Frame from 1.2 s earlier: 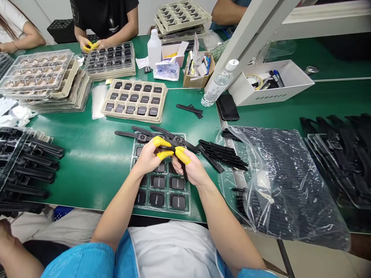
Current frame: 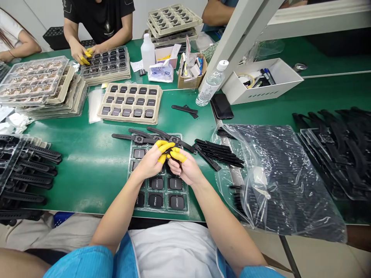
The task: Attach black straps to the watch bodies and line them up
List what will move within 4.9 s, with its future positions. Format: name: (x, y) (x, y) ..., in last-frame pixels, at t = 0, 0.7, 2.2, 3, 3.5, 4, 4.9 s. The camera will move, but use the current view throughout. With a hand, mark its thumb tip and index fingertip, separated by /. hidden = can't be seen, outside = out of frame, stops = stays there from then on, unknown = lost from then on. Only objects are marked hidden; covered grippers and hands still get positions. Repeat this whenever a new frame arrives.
black square watch body: hidden hidden hidden hidden hidden (149, 145) (161, 148)
black watch strap pair: hidden hidden hidden (207, 146) (213, 142) (198, 162) (173, 160)
left hand: (164, 154)/(175, 144) (167, 158)/(174, 147) (151, 147)/(156, 149) (155, 157)/(153, 153) (158, 153)/(155, 153) (156, 145)/(153, 143) (160, 152)/(167, 144)
right hand: (170, 152)/(172, 155) (169, 152)/(172, 157) (195, 159)/(192, 162) (210, 146)/(215, 140) (219, 140)/(221, 144) (201, 143)/(199, 146) (169, 152)/(170, 156)

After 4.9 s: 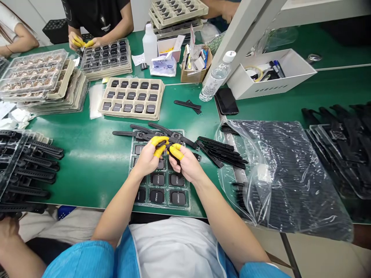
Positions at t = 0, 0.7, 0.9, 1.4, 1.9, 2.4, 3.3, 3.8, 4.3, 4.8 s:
black square watch body: (162, 144) (166, 148) (167, 149) (167, 150) (165, 148) (132, 135) (166, 149) (167, 151) (165, 147) (162, 143)
black watch strap pair: (174, 156) (175, 157) (174, 156) (174, 157) (178, 160) (152, 147) (168, 163) (170, 164) (172, 157) (173, 150)
left hand: (161, 148)/(168, 140) (161, 152)/(173, 143) (164, 153)/(173, 144) (163, 154)/(171, 147) (168, 153)/(168, 143) (133, 129)/(127, 134) (160, 152)/(172, 143) (165, 155)/(172, 146) (164, 156)/(171, 148) (154, 149)/(160, 136)
right hand: (170, 148)/(171, 152) (171, 148)/(171, 153) (170, 148)/(172, 154) (170, 148)/(170, 154) (172, 147)/(171, 152) (163, 156)/(164, 163) (167, 152)/(170, 154) (168, 151)/(171, 154) (167, 152)/(171, 156) (169, 154)/(168, 152)

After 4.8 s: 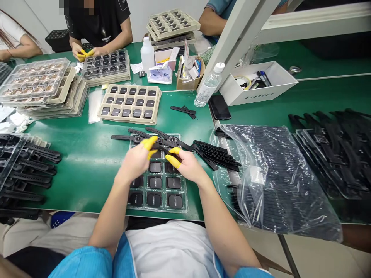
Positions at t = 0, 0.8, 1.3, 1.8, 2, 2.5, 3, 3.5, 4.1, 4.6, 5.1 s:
black square watch body: hidden hidden hidden (138, 153) (140, 146) (161, 150) (162, 155) (164, 154) (160, 151) (115, 138) (162, 155)
black watch strap pair: hidden hidden (208, 144) (205, 144) (192, 159) (174, 164) (173, 165) (172, 162) (174, 165) (143, 150) (166, 166)
left hand: (152, 153)/(157, 140) (143, 147)/(143, 146) (136, 156)/(137, 154) (139, 154)/(137, 152) (146, 148)/(145, 144) (160, 155)/(167, 145) (157, 158)/(170, 149) (162, 157)/(171, 147) (164, 155)/(164, 147) (124, 133)/(121, 136) (157, 158)/(170, 149)
right hand: (165, 157)/(165, 155) (180, 149)/(179, 147) (214, 147)/(218, 147) (221, 134)/(226, 130) (202, 140)/(198, 143) (170, 151)/(168, 157) (164, 156)/(165, 162) (167, 152)/(169, 158) (168, 151)/(167, 156) (159, 161)/(162, 163) (162, 158)/(163, 161)

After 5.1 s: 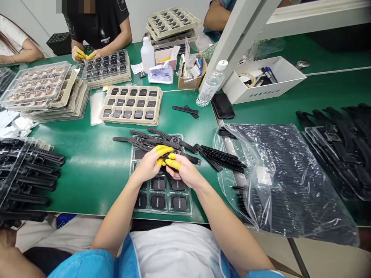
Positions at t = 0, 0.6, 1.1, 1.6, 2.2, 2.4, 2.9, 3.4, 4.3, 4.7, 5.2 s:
black square watch body: (164, 157) (165, 155) (166, 159) (166, 155) (142, 154) (140, 158) (138, 155) stops
black watch strap pair: (169, 168) (168, 166) (171, 167) (175, 169) (158, 160) (158, 159) (152, 160) (152, 160) hidden hidden hidden
black square watch body: (176, 169) (176, 169) (176, 169) (176, 169) (176, 169) (176, 169) (176, 169) (178, 170) (162, 151) (163, 155) (166, 155)
black watch strap pair: hidden hidden hidden hidden hidden hidden (211, 150) (224, 135) (168, 165) (170, 166) (173, 163)
left hand: (159, 160)/(172, 150) (162, 159)/(172, 149) (163, 162)/(171, 154) (164, 160)/(170, 146) (132, 156)/(139, 155) (127, 157)/(133, 158) (130, 149)/(131, 150) (176, 177)/(174, 174) (161, 157)/(165, 147) (159, 158)/(169, 148) (160, 158)/(169, 147)
right hand: (165, 160)/(166, 163) (168, 156)/(170, 159) (166, 158)/(169, 161) (169, 155)/(169, 158) (167, 167)/(166, 169) (175, 157)/(174, 156) (206, 151)/(212, 148) (221, 138)/(221, 139) (165, 160)/(165, 158) (165, 159)/(168, 160) (168, 155)/(172, 159)

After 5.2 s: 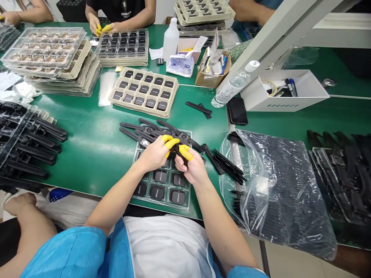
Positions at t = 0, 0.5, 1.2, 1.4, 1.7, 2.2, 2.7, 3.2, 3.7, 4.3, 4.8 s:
black square watch body: (174, 148) (174, 149) (166, 144) (131, 124) (167, 140) (172, 150) (175, 151) (173, 150) (171, 151) (179, 163) (181, 163)
black watch strap pair: (182, 157) (180, 158) (182, 161) (158, 140) (175, 162) (175, 168) (177, 166) (179, 167) (186, 163) (191, 172) (201, 178)
left hand: (168, 150)/(179, 140) (170, 151)/(177, 145) (171, 146)/(168, 141) (140, 122)/(137, 122) (167, 142)/(169, 132) (166, 151)/(181, 144) (170, 154)/(181, 145) (173, 156)/(181, 140) (159, 149)/(163, 149) (166, 149)/(165, 149) (159, 166)/(159, 164)
right hand: (179, 148)/(180, 153) (178, 147)/(178, 152) (177, 149)/(175, 157) (172, 154)/(171, 162) (178, 149)/(177, 151) (174, 152)/(174, 155) (176, 150)/(177, 155) (177, 150)/(177, 153) (199, 170)/(195, 172) (200, 173)/(196, 171) (216, 168)/(218, 163)

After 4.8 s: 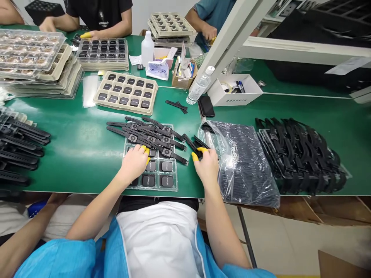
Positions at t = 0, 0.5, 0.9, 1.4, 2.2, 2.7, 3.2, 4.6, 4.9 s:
black square watch body: (151, 153) (151, 153) (150, 134) (154, 142) (155, 143) (156, 144) (152, 142) (155, 143) (156, 146)
black watch strap pair: (192, 146) (203, 145) (164, 150) (161, 150) (163, 152) (163, 151) (164, 152) (157, 156) (158, 156)
left hand: (148, 157)/(147, 157) (150, 153)/(147, 155) (150, 138)/(151, 131) (149, 144)/(160, 138) (150, 146)/(161, 137) (153, 147)/(160, 139) (155, 145)/(157, 137) (150, 147)/(162, 137) (155, 149)/(162, 141)
right hand: (195, 153)/(197, 150) (210, 145)/(210, 146) (164, 137)/(160, 142) (155, 143)/(155, 148) (159, 143)/(157, 149) (160, 140)/(158, 147) (162, 140)/(159, 146) (158, 144)/(158, 147) (157, 144)/(159, 148)

